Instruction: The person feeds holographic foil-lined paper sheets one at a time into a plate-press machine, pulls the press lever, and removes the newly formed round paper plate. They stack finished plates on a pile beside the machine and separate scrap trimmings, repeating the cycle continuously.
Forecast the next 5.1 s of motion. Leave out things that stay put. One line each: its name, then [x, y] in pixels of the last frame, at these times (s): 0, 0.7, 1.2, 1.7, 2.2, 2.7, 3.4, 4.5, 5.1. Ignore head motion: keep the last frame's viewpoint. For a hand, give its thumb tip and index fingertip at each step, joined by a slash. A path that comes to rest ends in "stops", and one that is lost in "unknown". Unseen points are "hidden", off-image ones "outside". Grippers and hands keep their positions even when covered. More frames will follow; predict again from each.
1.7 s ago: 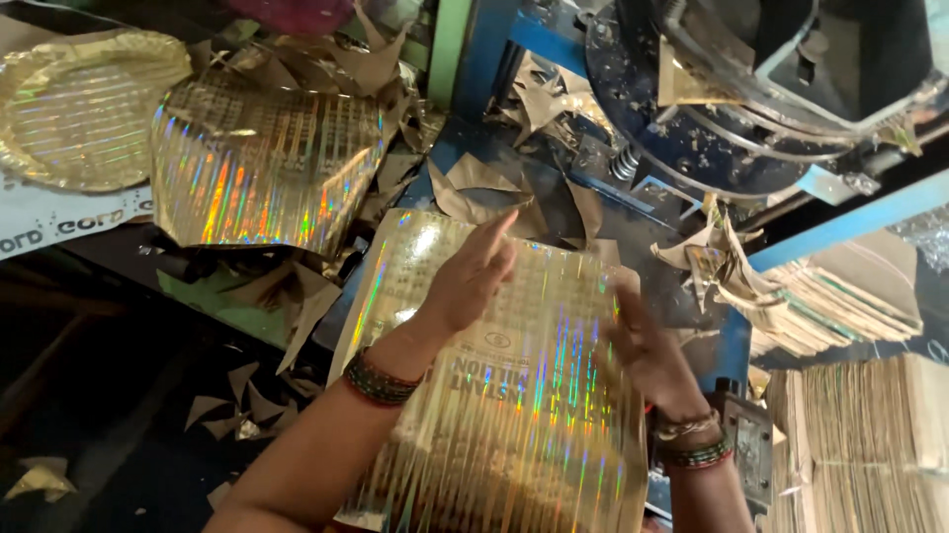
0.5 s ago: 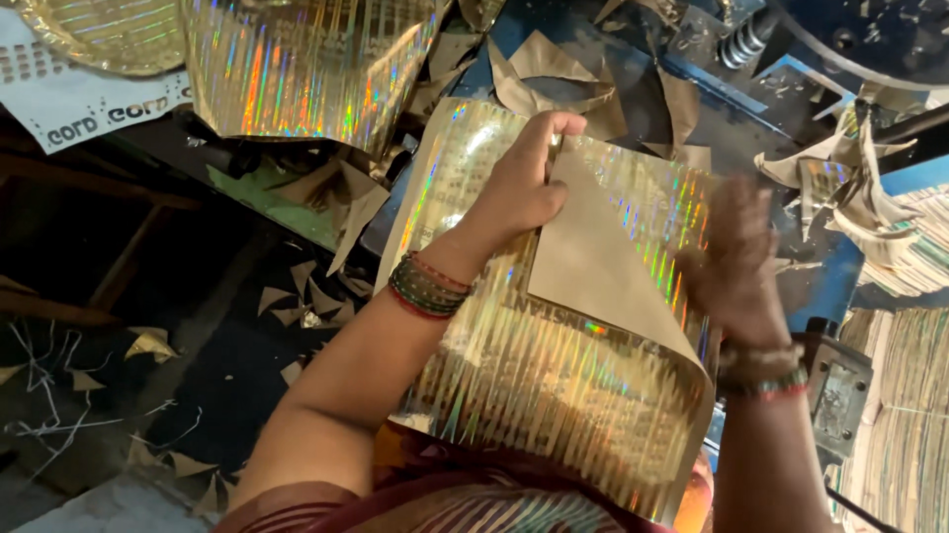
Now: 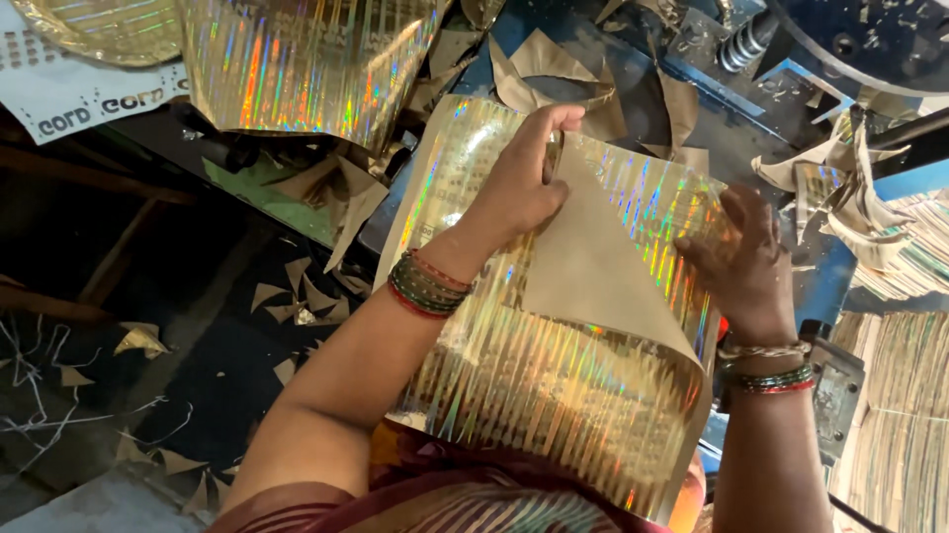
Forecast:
holographic gold foil sheets: [541, 318] [593, 312] [588, 307] [583, 308] [612, 314] [562, 245] [584, 165] [557, 206] [565, 183]
black press lever: hidden [942, 531] [942, 531] [942, 531] [942, 531] [942, 531] [942, 531] [812, 448] [841, 473]
left hand: [559, 185]/[578, 112] [564, 128]/[590, 130] [576, 137]/[593, 126] [579, 169]/[591, 132] [564, 137]/[576, 148] [448, 35]/[439, 15] [476, 100]/[469, 100] [483, 117]/[444, 116] [456, 94]/[464, 60]
right hand: [678, 244]/[736, 187] [668, 243]/[683, 206] [674, 252]/[709, 191] [681, 223]/[724, 179] [674, 308]/[761, 198] [761, 354]/[790, 309] [842, 402]/[922, 359] [815, 346]/[822, 349] [840, 419]/[867, 419]

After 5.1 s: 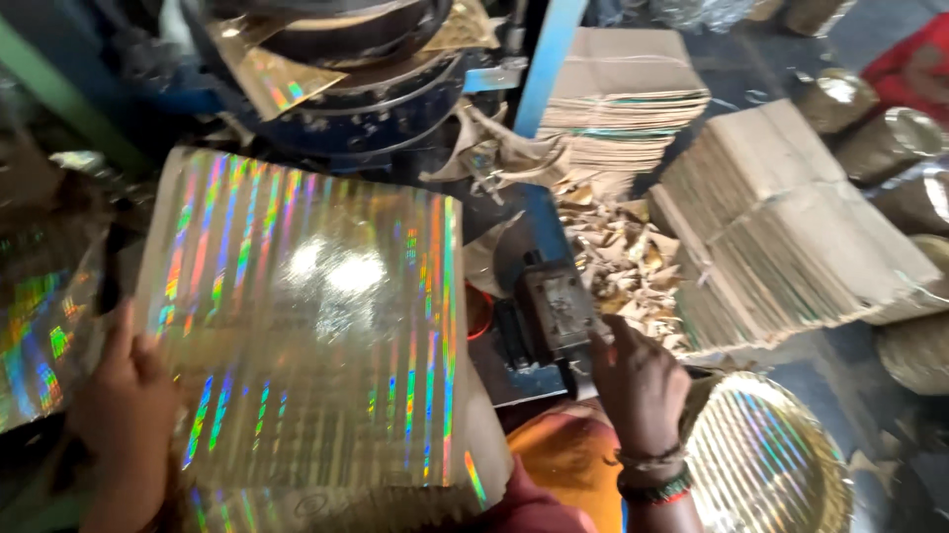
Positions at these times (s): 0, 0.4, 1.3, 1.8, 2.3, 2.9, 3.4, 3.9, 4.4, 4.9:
holographic gold foil sheets: [311, 323] [318, 339] [327, 335] [348, 346] [347, 353] [320, 348] [331, 345] stops
foil paper corner trimming: [279, 81] [279, 81] [279, 81] [279, 81] [279, 81] [404, 146] [337, 102] [342, 103] [348, 104] [406, 90]
left hand: [147, 344]/[134, 318] [161, 358]/[150, 326] [166, 344]/[158, 355] [183, 348]/[176, 348] [203, 351]/[193, 354] [188, 359]/[180, 367] [185, 357]/[179, 361] [193, 362]/[181, 370] [184, 363]/[173, 365] [185, 357]/[179, 366]
right hand: [592, 334]/[608, 318] [596, 334]/[611, 324] [598, 329]/[611, 321] [597, 327]/[613, 305] [365, 196]/[351, 155] [456, 147]/[444, 148] [371, 163]/[383, 116] unknown

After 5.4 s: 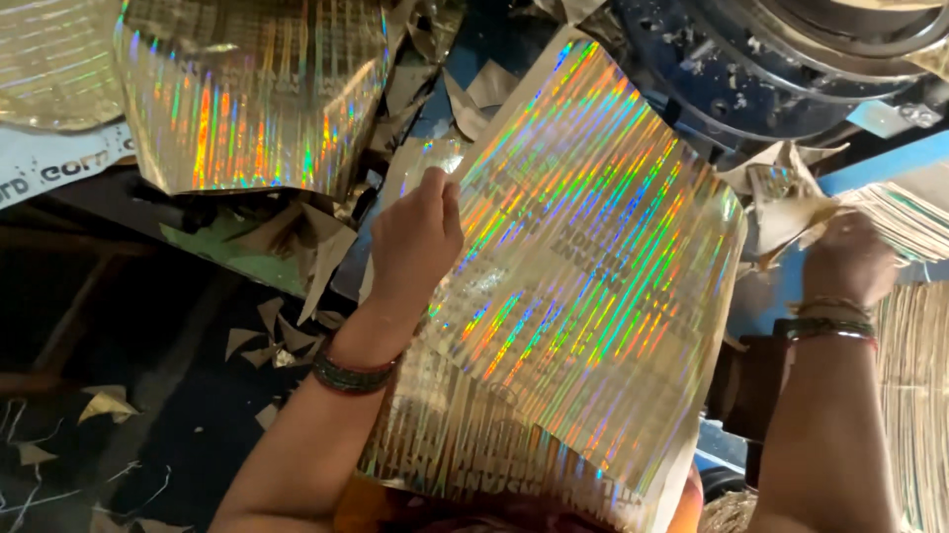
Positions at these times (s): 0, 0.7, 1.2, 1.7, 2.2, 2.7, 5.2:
holographic gold foil sheets: [581, 259] [584, 268] [565, 202] [550, 189] [535, 164] outside [662, 309]
round gold paper plate: hidden hidden [599, 287] [643, 349] [643, 349] [643, 349] hidden
foil paper corner trimming: outside outside outside outside [880, 215] hidden hidden
left hand: [453, 189]/[439, 191] [454, 190]/[442, 186] [455, 186]/[442, 192] [453, 183]/[438, 184] [436, 159]/[422, 153] [334, 232]/[336, 224] [835, 378]/[889, 275]
right hand: [834, 221]/[827, 230] [937, 73]/[944, 32] [631, 345]/[646, 344] [907, 117]/[924, 91] [830, 280]/[904, 223] [900, 484]/[925, 404] unknown

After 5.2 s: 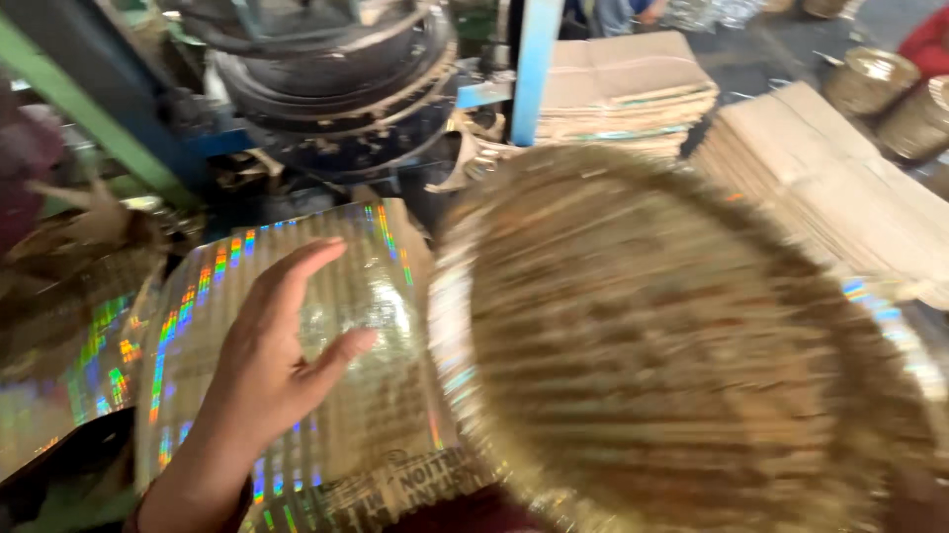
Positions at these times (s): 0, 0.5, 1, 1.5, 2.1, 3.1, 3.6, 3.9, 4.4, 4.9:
round gold paper plate: hidden [453, 391] [361, 456] [296, 413] [523, 418] [815, 504] [809, 494] [806, 490] [805, 492] [797, 495]
curved foil paper trimming: hidden [825, 344] [539, 497] [721, 339] hidden hidden hidden hidden hidden hidden
left hand: [360, 320]/[323, 248] [345, 291]/[354, 264] [241, 361]/[250, 343] [191, 350]/[204, 340] [214, 390]/[218, 347] [307, 414]/[315, 376] [335, 392]/[340, 371] [342, 391]/[347, 371] [342, 399]/[350, 381] [338, 407]/[342, 385]

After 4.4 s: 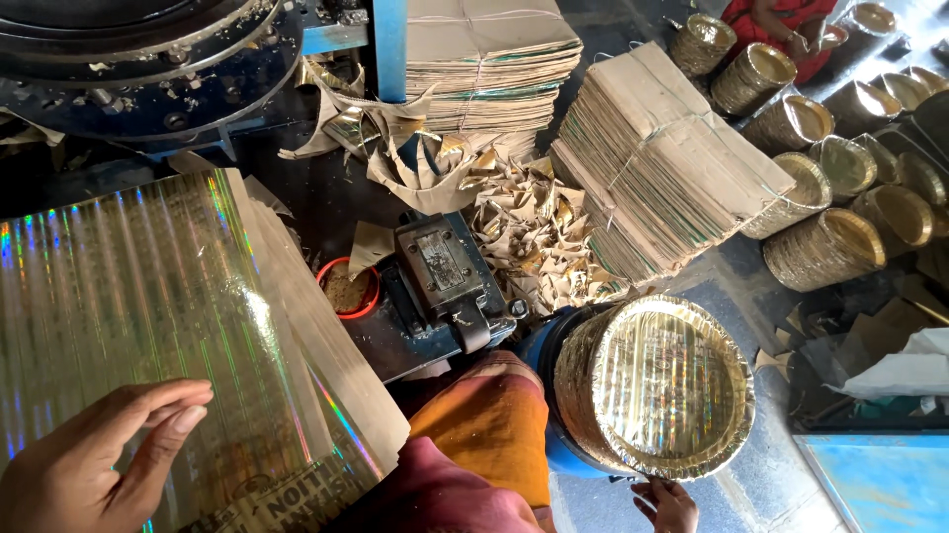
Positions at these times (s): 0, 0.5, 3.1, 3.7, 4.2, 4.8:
holographic gold foil sheets: [148, 348] [148, 348] [148, 348] [212, 358] [225, 366] [202, 352]
round gold paper plate: [672, 386] [667, 390] [643, 336] stops
left hand: [190, 418]/[199, 394] [187, 429]/[190, 402] [68, 460]/[61, 384] outside outside outside
right hand: [657, 477]/[648, 477] [621, 472]/[616, 475] unknown

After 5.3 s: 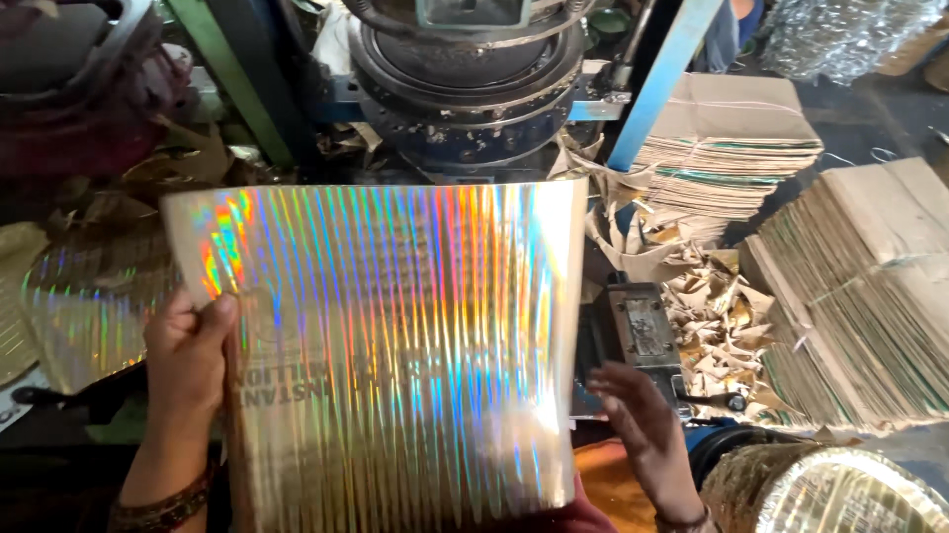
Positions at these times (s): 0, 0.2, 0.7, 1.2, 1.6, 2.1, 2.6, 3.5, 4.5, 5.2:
holographic gold foil sheets: [393, 355] [389, 390] [389, 399] [410, 391] [406, 392] [413, 419] [409, 423] [406, 427] [400, 418] [439, 242]
left hand: [231, 298]/[234, 283] [246, 337]/[233, 332] [259, 337]/[212, 302] [396, 297]/[366, 253] [389, 295]/[370, 256] [352, 286]/[372, 289] [372, 302]/[361, 288] [379, 307]/[376, 299] [270, 287]/[250, 271] [289, 360]/[279, 381]
right hand: [608, 399]/[606, 370] [560, 377]/[557, 336] [533, 392]/[532, 356] [553, 346]/[546, 321] [551, 297]/[544, 281] [465, 312]/[457, 269] [476, 308]/[470, 269] [469, 303]/[466, 262] [544, 407]/[518, 365] [571, 363]/[569, 369]

